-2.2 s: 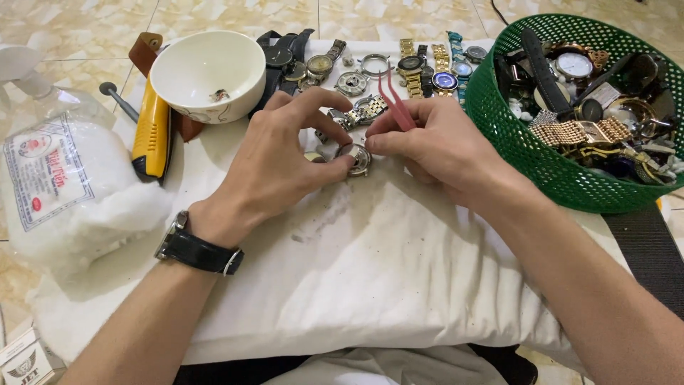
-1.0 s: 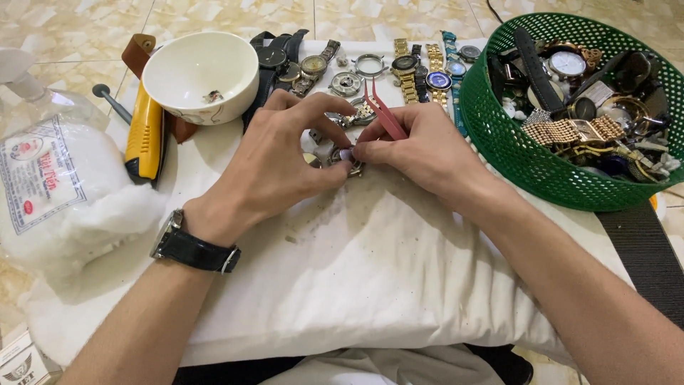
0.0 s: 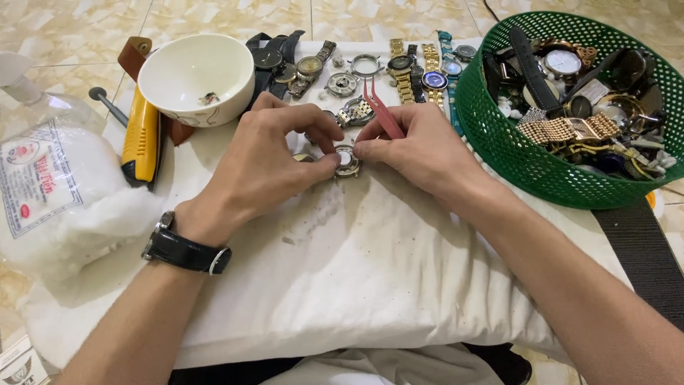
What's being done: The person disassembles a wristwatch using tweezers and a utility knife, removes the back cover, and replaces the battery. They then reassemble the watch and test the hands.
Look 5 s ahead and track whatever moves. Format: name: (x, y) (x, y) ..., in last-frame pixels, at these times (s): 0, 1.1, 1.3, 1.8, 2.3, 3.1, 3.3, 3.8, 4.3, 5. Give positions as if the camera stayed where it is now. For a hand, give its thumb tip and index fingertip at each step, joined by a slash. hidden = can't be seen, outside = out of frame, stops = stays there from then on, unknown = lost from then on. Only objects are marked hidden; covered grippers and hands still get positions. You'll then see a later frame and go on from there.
round steel watch back cover: (303, 158) (303, 158) (303, 158) (303, 158) (303, 158) (303, 158) (303, 158) (303, 158) (299, 166) (340, 143)
left hand: (333, 164)/(339, 142) (333, 164)/(341, 142) (333, 163)/(341, 144) (332, 163)/(338, 148) (334, 161)/(338, 146) (333, 168)/(334, 153) (331, 167)/(334, 153) (314, 175)/(309, 146) (301, 188)/(294, 157) (343, 167)/(344, 131)

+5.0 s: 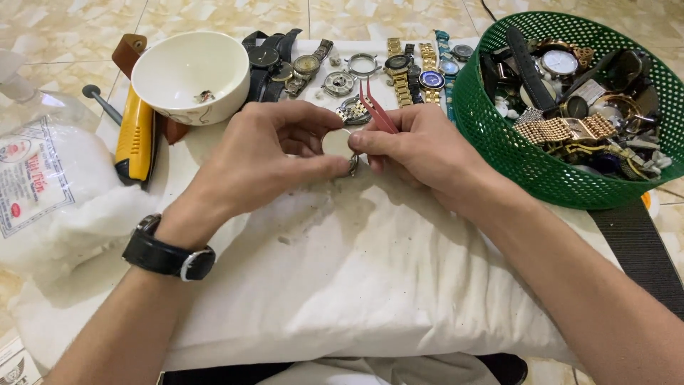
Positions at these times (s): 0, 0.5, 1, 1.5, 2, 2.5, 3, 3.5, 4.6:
silver wristwatch with black dial: (342, 161) (341, 159) (341, 160) (342, 159) (339, 158) (340, 160) (345, 139) (341, 135) (348, 126)
round steel watch back cover: (338, 144) (341, 156) (341, 158) (342, 158) (340, 157) (340, 159) (346, 138) (342, 134) (348, 128)
left hand: (341, 168)/(342, 132) (344, 175)/(340, 140) (341, 178)/(337, 146) (331, 160)/(334, 151) (331, 161)/(318, 151) (333, 163)/(330, 144) (348, 162)/(349, 154) (342, 155)/(347, 140) (347, 146)/(349, 126)
right hand: (356, 140)/(361, 155) (356, 149)/(364, 162) (355, 152)/(365, 166) (354, 151)/(367, 170) (352, 157)/(357, 157) (353, 160)/(352, 141) (362, 143)/(356, 130) (357, 146)/(352, 139) (362, 137)/(367, 130)

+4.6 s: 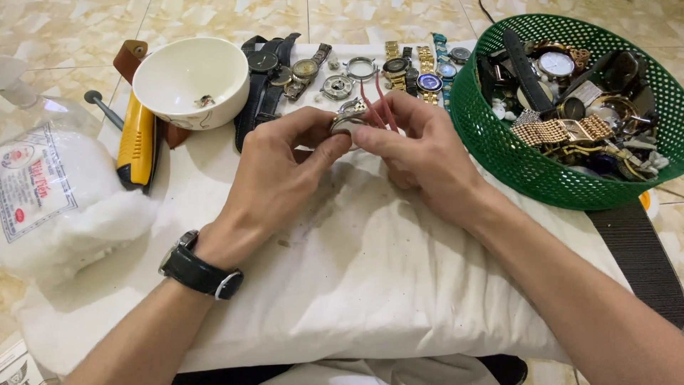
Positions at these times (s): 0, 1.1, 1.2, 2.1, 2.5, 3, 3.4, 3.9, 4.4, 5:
pink tweezers: (384, 112) (385, 130) (384, 132) (409, 128) (390, 130) (391, 129) (407, 112) (392, 116) (402, 110) (410, 116)
left hand: (346, 146)/(348, 127) (345, 150)/(342, 143) (348, 149)/(343, 142) (352, 151)/(350, 117) (343, 147)/(344, 131) (347, 148)/(342, 148) (345, 143)/(347, 119) (355, 160)/(354, 123) (337, 150)/(332, 130) (370, 159)/(338, 89)
right hand: (360, 138)/(365, 131) (356, 151)/(352, 135) (356, 153)/(354, 141) (360, 133)/(360, 111) (359, 141)/(349, 117) (353, 145)/(351, 133) (374, 126)/(369, 121) (361, 134)/(351, 116) (366, 119)/(352, 101) (378, 131)/(346, 93)

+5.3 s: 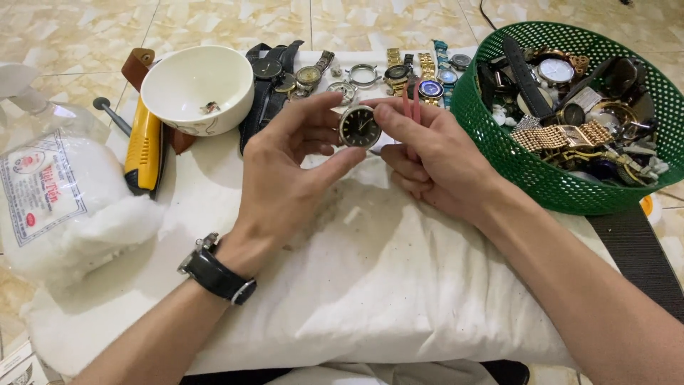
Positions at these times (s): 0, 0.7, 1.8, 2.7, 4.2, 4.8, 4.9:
silver wristwatch with black dial: (360, 127) (354, 120) (361, 121) (349, 122) (353, 120) (349, 125) (347, 130)
pink tweezers: (413, 115) (417, 133) (425, 139) (416, 136) stops
left hand: (360, 160)/(342, 94) (331, 130)/(327, 102) (341, 139)/(341, 105) (345, 141)/(349, 120) (349, 152)/(346, 112) (356, 160)/(340, 87) (359, 164)/(347, 101)
right hand: (382, 115)/(365, 116) (376, 133)/(377, 125) (386, 121)/(384, 123) (375, 131)/(371, 126) (386, 121)/(374, 127) (382, 121)/(371, 128) (379, 126)/(373, 132)

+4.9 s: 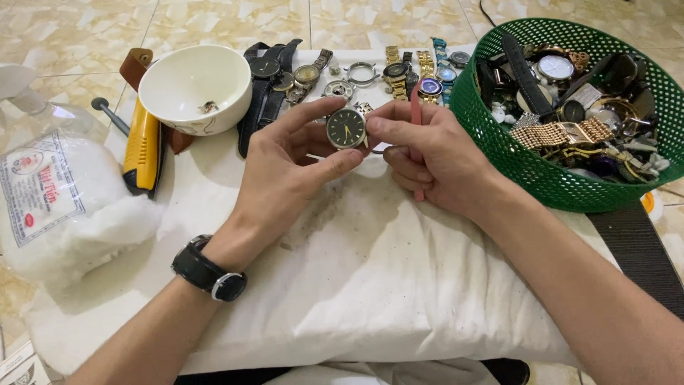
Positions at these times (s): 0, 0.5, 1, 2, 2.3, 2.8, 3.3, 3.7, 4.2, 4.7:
silver wristwatch with black dial: (345, 128) (351, 174) (341, 165) (346, 132) (346, 131) (346, 130) stops
left hand: (357, 162)/(346, 99) (359, 196)/(349, 157) (356, 186)/(344, 153) (354, 158)/(340, 109) (353, 159)/(337, 106) (356, 157)/(338, 106) stops
right hand: (378, 125)/(372, 130) (393, 117)/(382, 110) (387, 117)/(379, 115) (379, 131)/(368, 131) (381, 128)/(370, 127) (379, 125)/(369, 130) (380, 132)/(369, 134) (380, 134)/(368, 134) (380, 138)/(368, 137) (379, 141)/(369, 139)

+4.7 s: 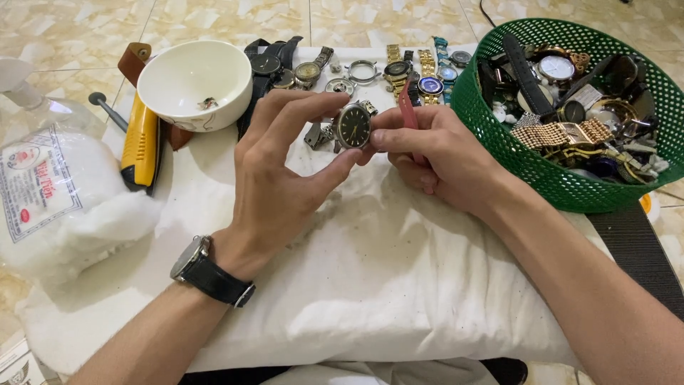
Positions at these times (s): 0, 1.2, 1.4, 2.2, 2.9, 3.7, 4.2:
silver wristwatch with black dial: (354, 126) (342, 133) (330, 130) (347, 147) (358, 159) (340, 163) (347, 147)
round steel watch back cover: hidden (343, 131) (332, 128) (348, 145) (360, 158) (353, 150) (348, 145)
pink tweezers: (411, 128) (419, 124) hidden hidden (390, 168) stops
yellow utility knife: (140, 139) (140, 139) (140, 139) (140, 139) (130, 115) (301, 122) (395, 151)
left hand: (358, 155)/(343, 98) (350, 161)/(331, 111) (344, 156)/(313, 100) (362, 186)/(347, 155) (381, 182)/(358, 133) (375, 187)/(366, 167) (368, 169)/(355, 123)
right hand: (382, 139)/(371, 137) (396, 96)/(371, 112) (375, 152)/(377, 135) (312, 127)/(302, 127) (119, 167)/(127, 159) (357, 131)/(326, 121) (448, 173)/(414, 149)

